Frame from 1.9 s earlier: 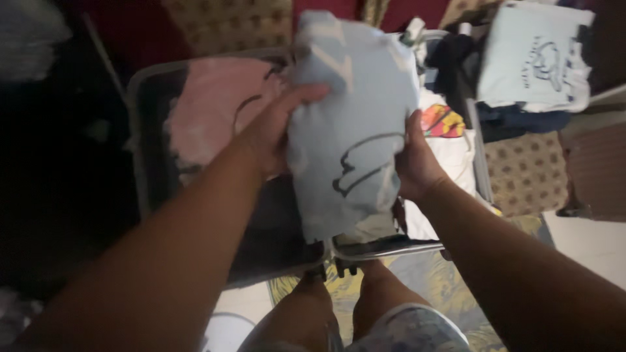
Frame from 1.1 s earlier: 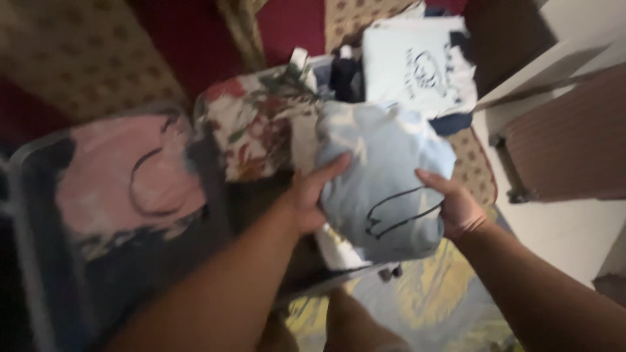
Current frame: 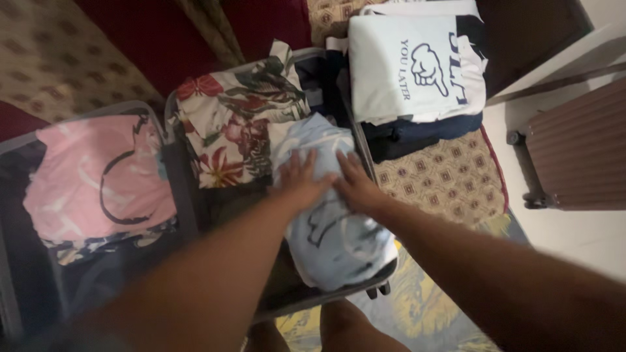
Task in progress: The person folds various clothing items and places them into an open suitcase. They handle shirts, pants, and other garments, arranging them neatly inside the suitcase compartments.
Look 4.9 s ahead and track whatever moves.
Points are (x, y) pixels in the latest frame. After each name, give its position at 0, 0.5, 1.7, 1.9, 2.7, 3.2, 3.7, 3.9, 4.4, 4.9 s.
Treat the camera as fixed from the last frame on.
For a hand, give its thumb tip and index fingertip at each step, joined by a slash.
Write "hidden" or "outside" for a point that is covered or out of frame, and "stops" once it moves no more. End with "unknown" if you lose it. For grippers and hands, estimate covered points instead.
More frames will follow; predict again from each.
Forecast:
light blue printed shirt: (331, 205) (326, 203) (329, 198) (330, 200) (337, 176) (321, 205) (314, 201) (316, 214) (315, 217) (321, 199)
left hand: (334, 176)/(311, 151) (346, 236)/(326, 165) (343, 228)/(323, 158) (340, 223)/(323, 158) (345, 194)/(323, 135) (329, 219)/(305, 170) (323, 219)/(299, 176) (322, 229)/(299, 186) (317, 231)/(291, 190) (315, 227)/(288, 185)
right hand: (333, 179)/(339, 154) (338, 243)/(364, 218) (330, 262)/(365, 210) (328, 251)/(339, 199) (318, 217)/(357, 158) (308, 242)/(342, 188) (305, 245)/(339, 196) (300, 251)/(335, 202) (297, 252)/(330, 208) (314, 237)/(333, 202)

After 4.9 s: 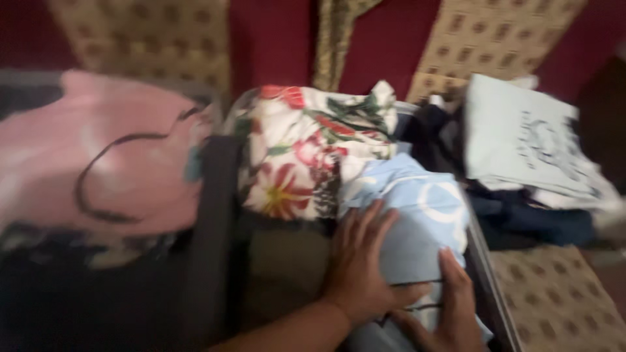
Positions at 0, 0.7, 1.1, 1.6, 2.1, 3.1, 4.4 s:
light blue printed shirt: (411, 256) (412, 244) (408, 245) (403, 255) (398, 244) stops
pink printed shirt: (106, 161) (106, 161) (106, 161) (106, 161) (106, 161) (133, 99) (308, 277)
left hand: (421, 290)/(390, 211) (396, 245)/(395, 210) (389, 249)/(392, 211) (370, 263)/(372, 225) (276, 243)/(286, 223) (13, 105)/(78, 101) outside
right hand: (399, 315)/(448, 258) (415, 291)/(446, 248) (406, 292)/(439, 252) (410, 303)/(438, 262) (429, 296)/(453, 254) (438, 296)/(465, 250) outside/(349, 331)

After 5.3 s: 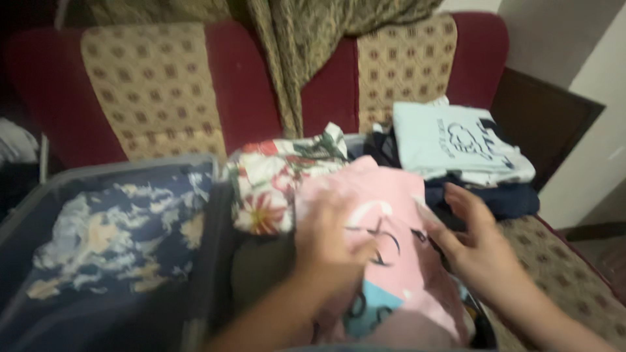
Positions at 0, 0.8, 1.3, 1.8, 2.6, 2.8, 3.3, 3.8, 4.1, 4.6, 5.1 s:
pink printed shirt: (383, 249) (344, 232) (344, 230) (347, 239) (343, 230) (341, 230) (344, 233) (359, 245) (357, 243) (358, 241) (357, 246)
left hand: (373, 245)/(348, 203) (361, 260)/(373, 233) (357, 259)/(371, 233) (353, 265)/(368, 235) (355, 258)/(366, 237) (355, 254)/(365, 237) (353, 255)/(365, 233) (364, 277)/(369, 236) (397, 318)/(391, 253) (392, 313)/(384, 253) (372, 307)/(378, 260)
right hand: (433, 229)/(450, 194) (367, 204)/(365, 186) (367, 201)/(367, 184) (368, 206)/(369, 187) (363, 203)/(364, 185) (361, 202)/(363, 185) (366, 204)/(367, 188) (386, 206)/(378, 193) (352, 226)/(361, 190) (363, 235)/(360, 194) (397, 305)/(387, 251)

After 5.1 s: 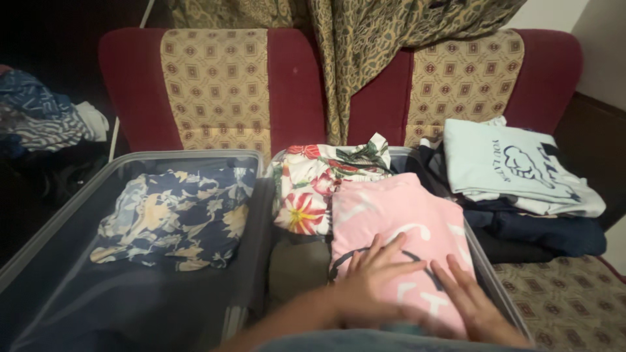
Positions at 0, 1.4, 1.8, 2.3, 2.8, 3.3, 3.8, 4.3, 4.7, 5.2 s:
pink printed shirt: (399, 254) (411, 268) stops
navy floral garment: (176, 217) (164, 156) (319, 78) (346, 187) (331, 192) (334, 186) (344, 166) (346, 174) (353, 177) (352, 180)
left hand: (414, 316)/(424, 271) (151, 142)/(165, 139) (244, 64)/(275, 56) (301, 191)/(284, 180) (338, 168)/(316, 150) (334, 164)/(316, 153) (353, 181)/(342, 160) (352, 183)/(342, 163) (377, 195)/(369, 175) (362, 202)/(361, 181)
right hand: (437, 321)/(433, 264) (383, 235)/(389, 202) (384, 233)/(391, 202) (383, 237)/(395, 213) (365, 208)/(366, 190) (351, 220)/(356, 184) (341, 219)/(353, 186) (415, 212)/(418, 194) (423, 217)/(423, 200) (427, 206)/(426, 202)

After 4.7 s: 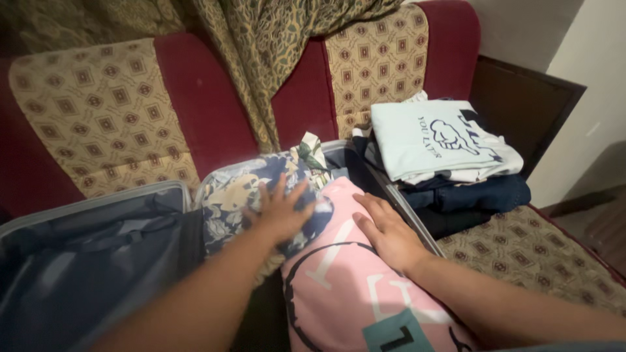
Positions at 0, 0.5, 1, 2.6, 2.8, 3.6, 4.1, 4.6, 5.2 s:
navy floral garment: (262, 207) (254, 210) (245, 178) stops
stack of folded clothes with mint 'Sea You Later' shirt: (442, 140) (442, 140) (454, 134) hidden (350, 109) (294, 294) (282, 293) (267, 291) (275, 283)
left hand: (310, 202)/(298, 180) (296, 213)/(290, 190) (302, 229)/(283, 203) (309, 175)/(317, 180) (257, 175)/(300, 181) (298, 292)/(254, 237) (298, 311)/(259, 259) (291, 256)/(268, 214) (289, 262)/(258, 226)
right hand: (359, 219)/(357, 198) (360, 207)/(360, 200) (415, 155)/(414, 135) unknown

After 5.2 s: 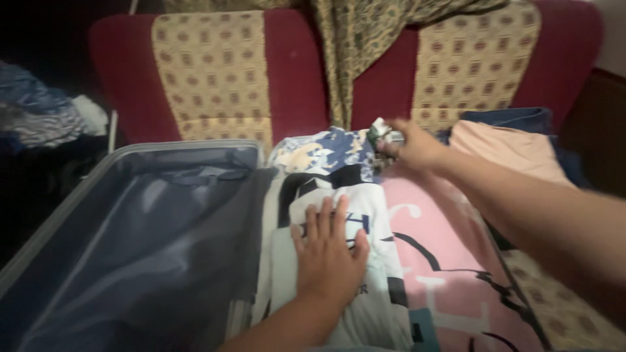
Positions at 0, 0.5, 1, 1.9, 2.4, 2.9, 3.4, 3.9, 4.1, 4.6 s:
peach garment: (509, 152) (509, 152) (509, 152) (509, 152) (509, 152) (509, 152) (509, 152) (528, 165) (532, 162) (573, 140)
left hand: (361, 236)/(341, 199) (359, 235)/(338, 197) (359, 231)/(340, 195) (357, 233)/(337, 198) (359, 234)/(339, 197) (362, 232)/(343, 195) (412, 234)/(394, 195) (432, 244)/(429, 205) stops
right hand: (383, 147)/(384, 125) (365, 153)/(367, 157) (385, 157)/(394, 165) (359, 141)/(357, 128) (328, 160)/(330, 148) (405, 214)/(395, 186) (472, 186)/(469, 174) (462, 181)/(478, 164) (470, 183)/(483, 166) (584, 140)/(567, 131)

